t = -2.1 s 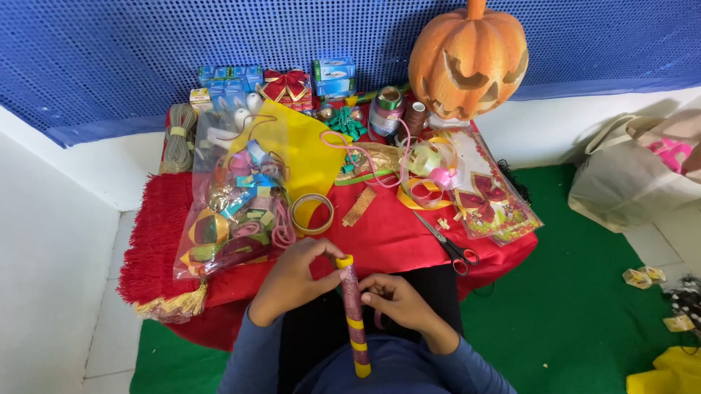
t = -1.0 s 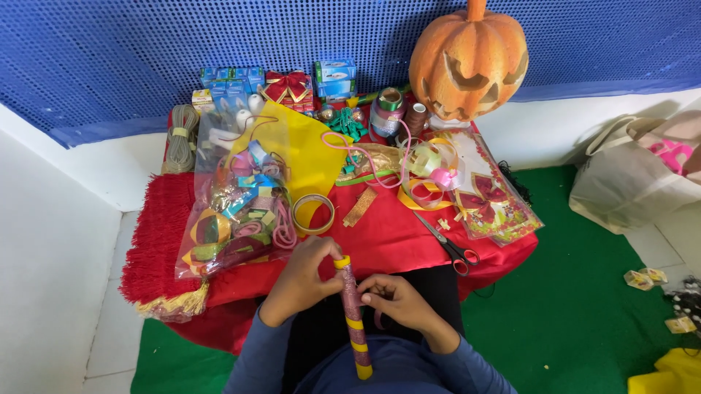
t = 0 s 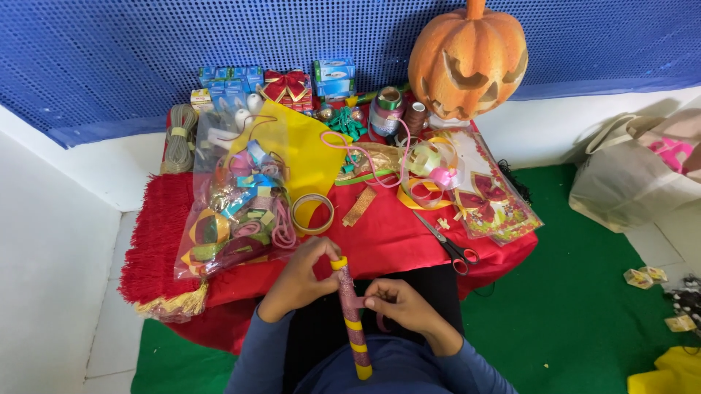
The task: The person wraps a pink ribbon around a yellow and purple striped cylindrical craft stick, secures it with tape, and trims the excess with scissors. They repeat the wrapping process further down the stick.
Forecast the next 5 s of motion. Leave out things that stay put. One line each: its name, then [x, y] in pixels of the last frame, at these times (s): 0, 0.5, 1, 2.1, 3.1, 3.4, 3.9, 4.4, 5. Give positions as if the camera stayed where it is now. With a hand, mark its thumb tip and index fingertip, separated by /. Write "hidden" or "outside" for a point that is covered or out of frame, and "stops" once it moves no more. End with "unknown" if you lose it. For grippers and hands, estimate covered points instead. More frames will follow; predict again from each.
left hand: [340, 275]/[335, 265] [348, 275]/[342, 265] [342, 272]/[340, 260] [355, 286]/[350, 250] [353, 286]/[352, 252] [353, 285]/[351, 253] [350, 284]/[349, 257] [350, 282]/[351, 254] [352, 281]/[355, 253]
right hand: [365, 300]/[368, 307] [360, 299]/[353, 299] [360, 299]/[354, 298] [372, 303]/[363, 297] [375, 312]/[369, 314] [366, 312]/[354, 307] [383, 306]/[374, 306] [377, 295]/[370, 296] [360, 294]/[355, 301]

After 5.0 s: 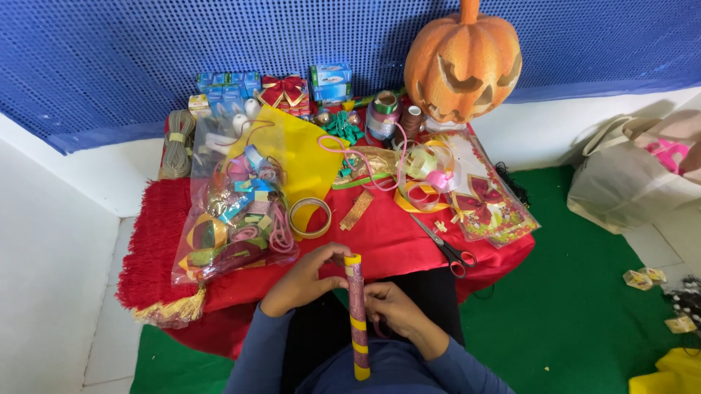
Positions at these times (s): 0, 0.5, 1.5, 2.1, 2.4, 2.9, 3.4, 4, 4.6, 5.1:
sheer pink ribbon: [369, 313] [350, 303] [347, 311] [349, 314] [351, 314] [351, 327] [349, 333] [385, 337] [382, 341] [382, 344]
left hand: [351, 284]/[353, 256] [355, 282]/[360, 257] [356, 277]/[357, 256] stops
right hand: [359, 297]/[354, 304] [347, 302]/[345, 297] [362, 302]/[358, 300] [379, 289]/[373, 286] [378, 299]/[369, 296] [352, 323]/[340, 310] [358, 343]/[361, 342] [403, 365]/[407, 372] [397, 375]/[399, 379] [397, 379]/[398, 379]

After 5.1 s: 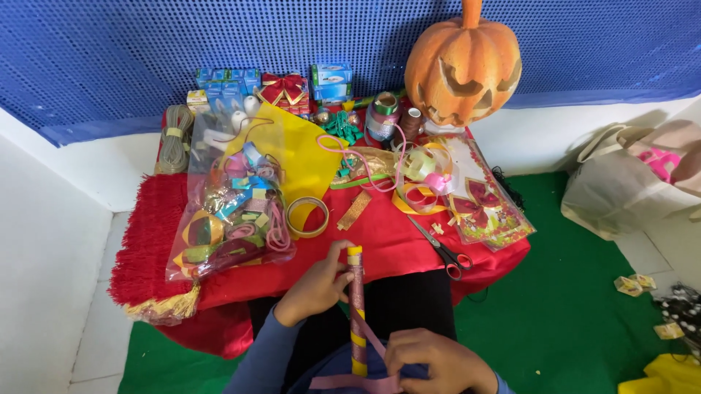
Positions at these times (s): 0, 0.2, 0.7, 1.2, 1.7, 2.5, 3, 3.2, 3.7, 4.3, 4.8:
yellow and purple striped craft stick: [357, 312] [357, 312] [355, 314] [355, 314] [356, 315] [357, 317] [359, 314] [357, 315] [362, 311] [374, 294] [366, 281]
sheer pink ribbon: [378, 346] [384, 348] [407, 333] [402, 323] [371, 327] [363, 324] [363, 320] [366, 325] [371, 329] [393, 337] [389, 327]
left hand: [355, 274]/[355, 251] [353, 275]/[354, 250] [349, 278]/[350, 254] [348, 281]/[350, 252] [351, 280]/[352, 254] [355, 283]/[357, 258] [358, 282]/[357, 253] [357, 282]/[358, 253] [354, 289]/[337, 245] [352, 318]/[359, 310] [362, 316]/[359, 307]
right hand: [392, 382]/[393, 382] [400, 385]/[398, 382] [501, 386]/[475, 377] [408, 306]/[398, 298] [373, 335]/[377, 335] [364, 325]/[354, 324] [365, 325]/[351, 323] [364, 326]/[346, 325] [369, 324]/[356, 322] [376, 305]/[369, 300] [369, 297]/[366, 297]

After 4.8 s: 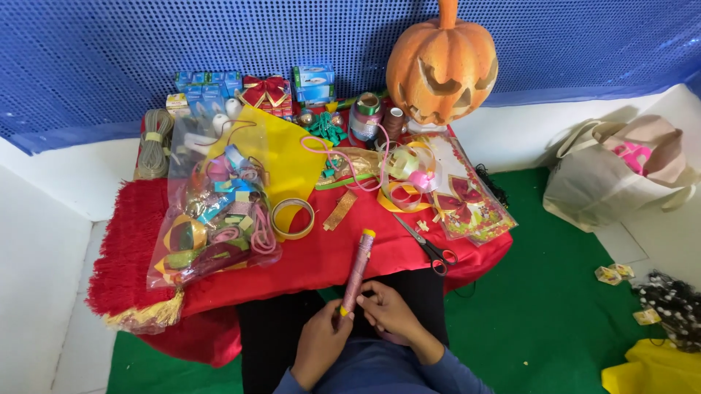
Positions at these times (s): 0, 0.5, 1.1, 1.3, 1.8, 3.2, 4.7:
yellow and purple striped craft stick: [354, 281] [355, 278] [357, 269] [356, 265] [358, 269] [336, 259] [353, 269]
sheer pink ribbon: [378, 326] [358, 299] [358, 291] [358, 291] [363, 298] [410, 245] [348, 210]
left hand: [351, 317]/[348, 307] [346, 304]/[356, 313] [351, 299]/[352, 305] [349, 298]/[350, 305] [348, 300]/[360, 307] [329, 289]/[340, 304] [345, 305]/[331, 294]
right hand: [357, 297]/[355, 298] [356, 296]/[361, 302] [359, 295]/[359, 305] [362, 292]/[362, 302] [362, 296]/[367, 299] [425, 245]/[424, 251] [379, 240]/[376, 224]

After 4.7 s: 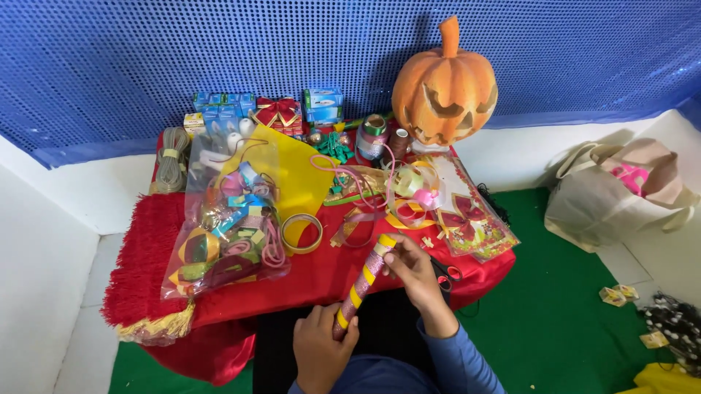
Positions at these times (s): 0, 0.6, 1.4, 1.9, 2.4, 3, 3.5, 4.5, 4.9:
yellow and purple striped craft stick: [363, 283] [381, 327] stops
small scrap of tape backing: hidden hidden hidden hidden [394, 282] [404, 276] [395, 253] stops
left hand: [354, 320]/[340, 309] [363, 300]/[372, 287] [382, 296]/[381, 292] [391, 305]/[382, 294] [376, 295]/[385, 291] [370, 295]/[379, 296] [361, 291]/[377, 290] [361, 281]/[384, 295] [378, 289]/[379, 277]
right hand: [387, 255]/[385, 240] [381, 277]/[367, 268] [395, 284]/[397, 281] [396, 290]/[395, 289] [402, 279]/[400, 281] [413, 271]/[409, 277] [402, 254]/[399, 237] [394, 274]/[396, 276] [403, 272]/[404, 274]

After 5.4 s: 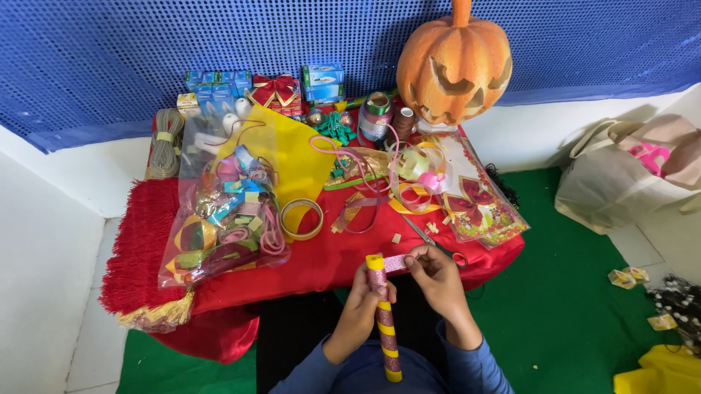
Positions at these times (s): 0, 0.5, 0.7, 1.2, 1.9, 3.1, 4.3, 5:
left hand: [383, 288]/[384, 263] [381, 283]/[384, 259] [379, 279]/[385, 258] [386, 294]/[383, 256] [396, 293]/[403, 281] [397, 291]/[394, 266] [397, 290]/[406, 292] [395, 280]/[403, 282]
right hand: [407, 260]/[408, 262] [404, 256]/[405, 258] [402, 257]/[403, 259] [405, 258]/[406, 260] [411, 291]/[413, 299] [408, 283]/[391, 279] [397, 278]/[401, 268] [402, 267]/[405, 255]

